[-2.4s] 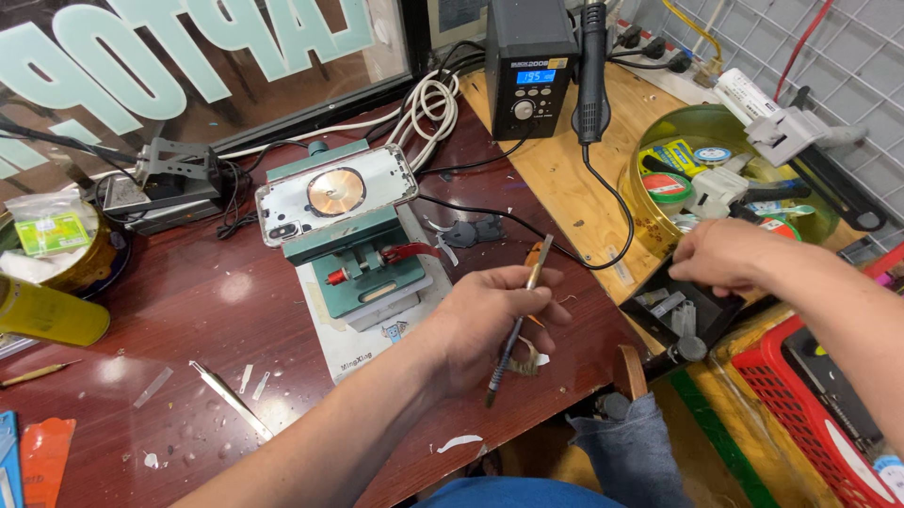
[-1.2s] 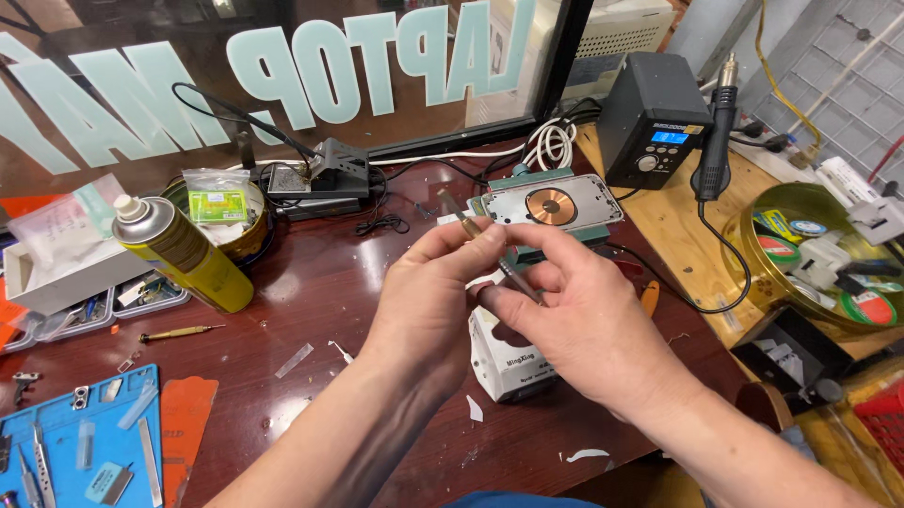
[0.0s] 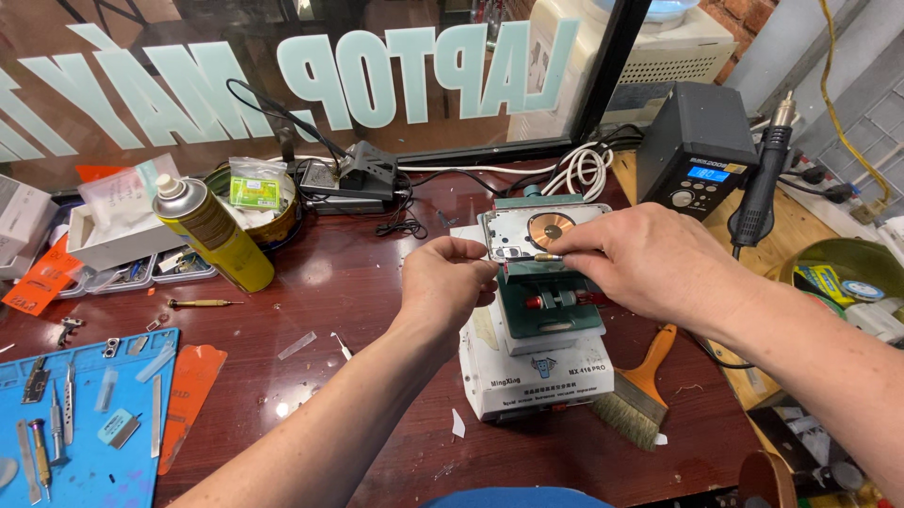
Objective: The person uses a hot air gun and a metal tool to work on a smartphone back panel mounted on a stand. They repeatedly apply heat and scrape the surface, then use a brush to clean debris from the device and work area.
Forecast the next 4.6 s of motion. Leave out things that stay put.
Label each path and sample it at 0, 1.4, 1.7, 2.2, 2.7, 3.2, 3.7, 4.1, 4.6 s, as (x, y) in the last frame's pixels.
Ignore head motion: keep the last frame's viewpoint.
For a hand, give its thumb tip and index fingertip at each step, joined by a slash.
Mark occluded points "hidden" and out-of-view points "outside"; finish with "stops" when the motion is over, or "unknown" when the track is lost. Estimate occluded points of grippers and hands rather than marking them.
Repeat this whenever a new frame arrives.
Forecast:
slim metal scraping knife: (554, 257) (552, 257) (544, 258) (532, 257) stops
right hand: (566, 264)/(557, 245) (565, 268)/(558, 249) (562, 270)/(536, 244) (555, 265)/(530, 247) (550, 259)/(534, 245) (550, 257)/(535, 244) (536, 258)/(526, 247) (536, 257)/(526, 247) (552, 262)/(533, 250)

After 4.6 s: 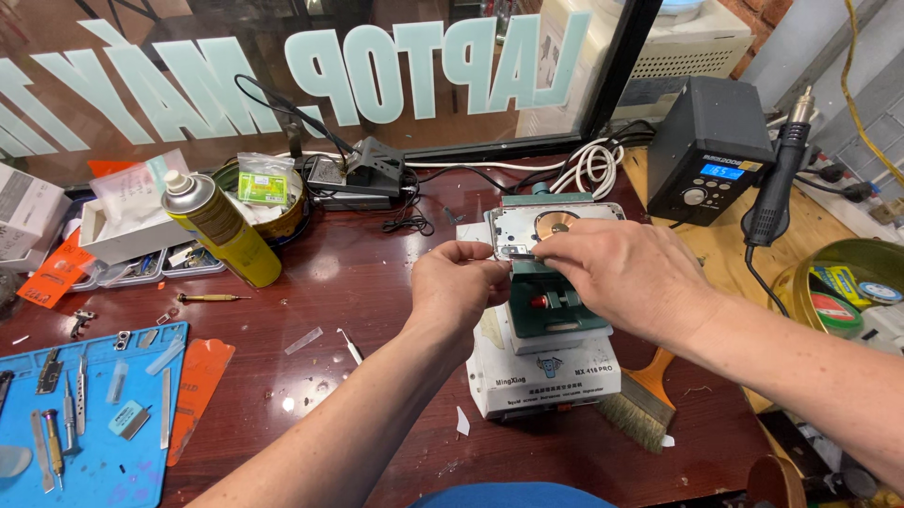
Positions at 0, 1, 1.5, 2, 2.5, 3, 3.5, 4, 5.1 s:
right hand: (562, 266)/(542, 252) (551, 258)/(542, 245) (556, 261)/(540, 247) (565, 275)/(544, 259) (557, 272)/(539, 260) (556, 268)/(532, 249) (556, 265)/(534, 249) (551, 264)/(539, 256) (540, 265)/(531, 254)

